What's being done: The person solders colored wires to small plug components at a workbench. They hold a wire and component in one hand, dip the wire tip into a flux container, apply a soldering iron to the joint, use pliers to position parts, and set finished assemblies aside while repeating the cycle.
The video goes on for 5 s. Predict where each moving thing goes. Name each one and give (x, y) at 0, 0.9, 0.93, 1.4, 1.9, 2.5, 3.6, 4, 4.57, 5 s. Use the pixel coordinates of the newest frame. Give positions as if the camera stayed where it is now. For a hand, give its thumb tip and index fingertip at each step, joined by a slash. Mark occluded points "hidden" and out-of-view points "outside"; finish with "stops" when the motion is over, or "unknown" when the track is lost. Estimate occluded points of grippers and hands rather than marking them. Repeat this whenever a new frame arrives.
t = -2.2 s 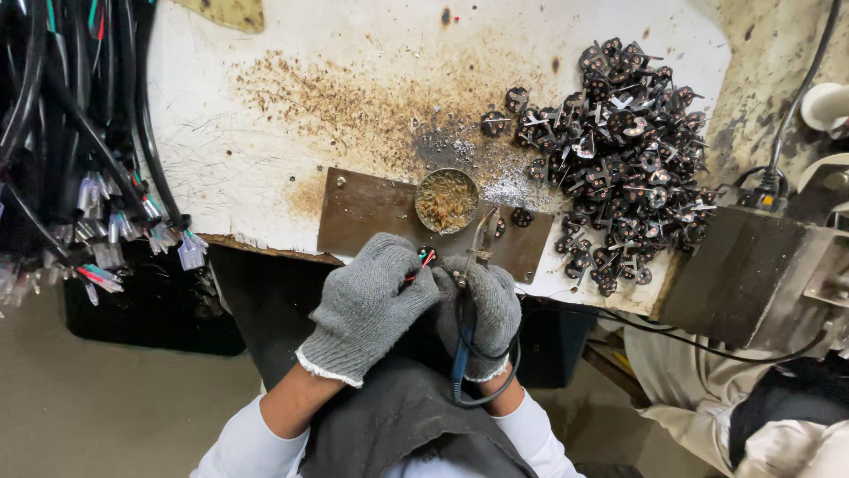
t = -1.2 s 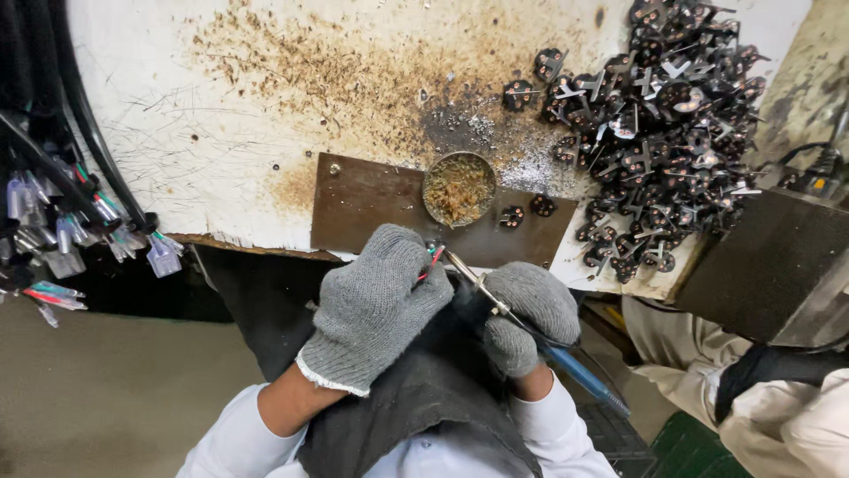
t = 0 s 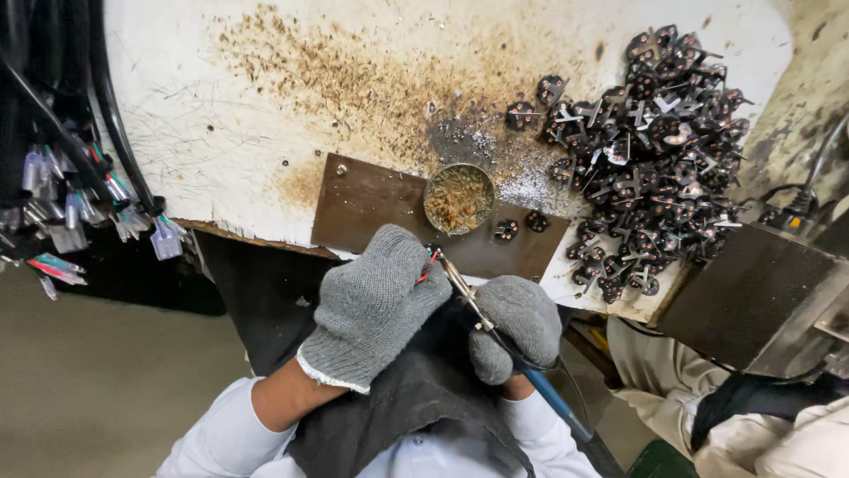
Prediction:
blue-handled soldering iron: (517, 356) (529, 337) (534, 331) (577, 300) (526, 287) (520, 317) (493, 288) (489, 279) (497, 273) (510, 276)
black cable with colored wires and attached plug: (427, 266) (423, 262) (424, 262) (428, 261) (405, 249) (371, 241) (404, 262) (403, 256) (321, 288) hidden
small round black plug component: (505, 230) (505, 230) (505, 230) (505, 230) (506, 231) hidden (463, 246) stops
small round black plug component: (537, 220) (537, 220) (537, 220) (537, 220) (537, 220) (537, 220) (504, 245) (495, 252) hidden hidden
left hand: (441, 273)/(421, 265) (440, 272)/(417, 264) (439, 270)/(416, 263) (443, 260)/(424, 256) (412, 252)/(396, 252) (383, 244)/(362, 245) (418, 263)/(398, 261) (411, 260)/(393, 256) (294, 264)/(311, 251) outside
right hand: (467, 330)/(479, 301) (473, 305)/(479, 289) (477, 301)/(481, 287) (560, 285)/(589, 255) (501, 240)/(537, 227) (474, 266)/(491, 253) (489, 262)/(493, 245) (468, 278)/(472, 259) (481, 254)/(489, 236) (497, 243)/(512, 226)

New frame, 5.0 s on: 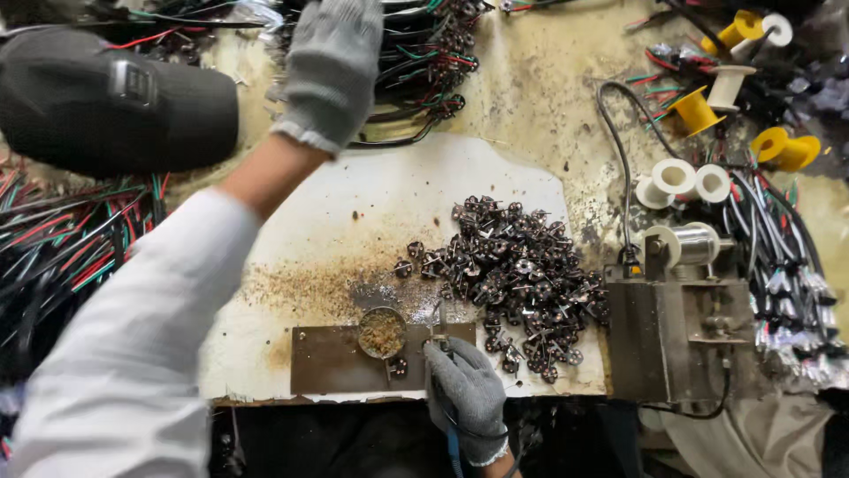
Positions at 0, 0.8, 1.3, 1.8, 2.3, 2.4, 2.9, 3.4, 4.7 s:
blue-handled soldering iron: (444, 385) (502, 406) (453, 438) (485, 404) (476, 415) (474, 415) (475, 416) (469, 413) (494, 400)
black cable with red and green wires: hidden hidden hidden (398, 417) (418, 427) (418, 427) (418, 426) (418, 438) (394, 428)
left hand: (353, 74)/(360, 31) (88, 361)/(82, 349) (401, 463)/(404, 432) (388, 430)/(393, 417) (404, 434)/(412, 439) (406, 436)/(413, 445) (406, 438)/(412, 434) (409, 446)/(409, 450) (393, 423)/(388, 418)
right hand: (430, 363)/(427, 345) (463, 369)/(466, 354) (439, 432)/(449, 406) (456, 394)/(455, 375) (435, 437)/(455, 388) (434, 438)/(454, 390) (429, 432)/(453, 384) (424, 439)/(442, 386) (448, 401)/(483, 364)

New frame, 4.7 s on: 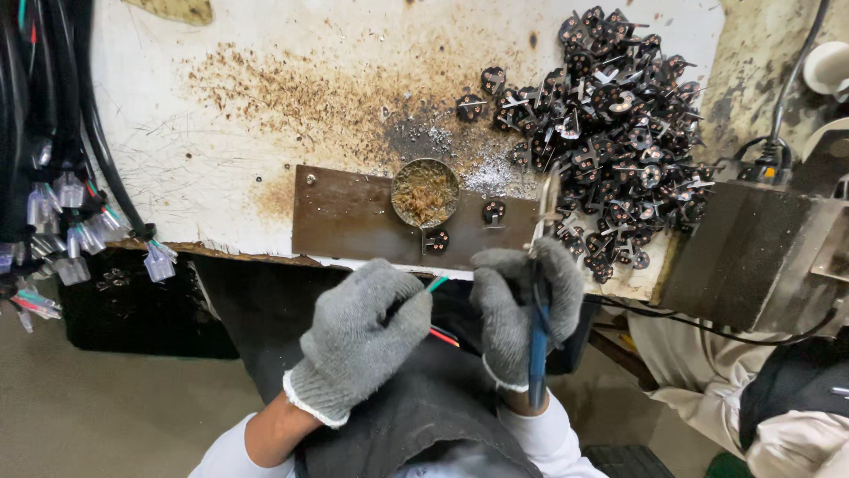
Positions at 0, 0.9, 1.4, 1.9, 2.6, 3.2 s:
blue-handled soldering iron: (540, 289) (507, 279) (499, 296) (530, 331) (541, 319) (523, 330)
black cable with red and green wires: (422, 305) (363, 244) (404, 278) (409, 284) (412, 274) (413, 276)
small round black plug component: (436, 240) (436, 240) (419, 251) stops
left hand: (421, 300)/(415, 293) (377, 232)/(369, 233) (411, 273)/(402, 263) (417, 282)/(410, 269) (417, 278)/(408, 262) (417, 281)/(407, 270)
right hand: (479, 280)/(537, 248) (462, 259)/(480, 239) (464, 277)/(482, 252) (483, 312)/(484, 294) (483, 298)/(484, 285) (480, 312)/(479, 293)

